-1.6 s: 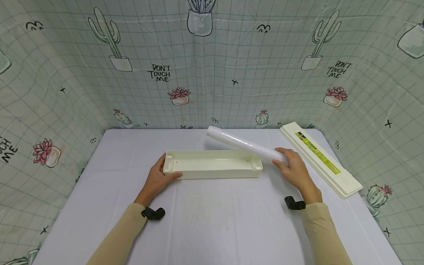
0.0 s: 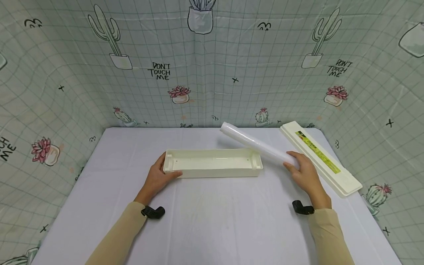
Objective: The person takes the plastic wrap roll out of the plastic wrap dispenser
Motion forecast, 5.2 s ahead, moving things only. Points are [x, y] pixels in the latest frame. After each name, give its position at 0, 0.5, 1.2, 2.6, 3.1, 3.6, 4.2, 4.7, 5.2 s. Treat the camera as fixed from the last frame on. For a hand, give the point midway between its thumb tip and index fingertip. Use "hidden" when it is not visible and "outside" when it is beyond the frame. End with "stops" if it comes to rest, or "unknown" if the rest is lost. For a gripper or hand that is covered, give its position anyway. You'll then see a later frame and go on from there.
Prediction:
white plastic wrap roll: [260, 145] [265, 145] [269, 146] [273, 150] [277, 150] [280, 152] stops
right hand: [286, 157] [291, 158] [293, 159] [297, 163] [300, 164] [303, 165] [304, 166] stops

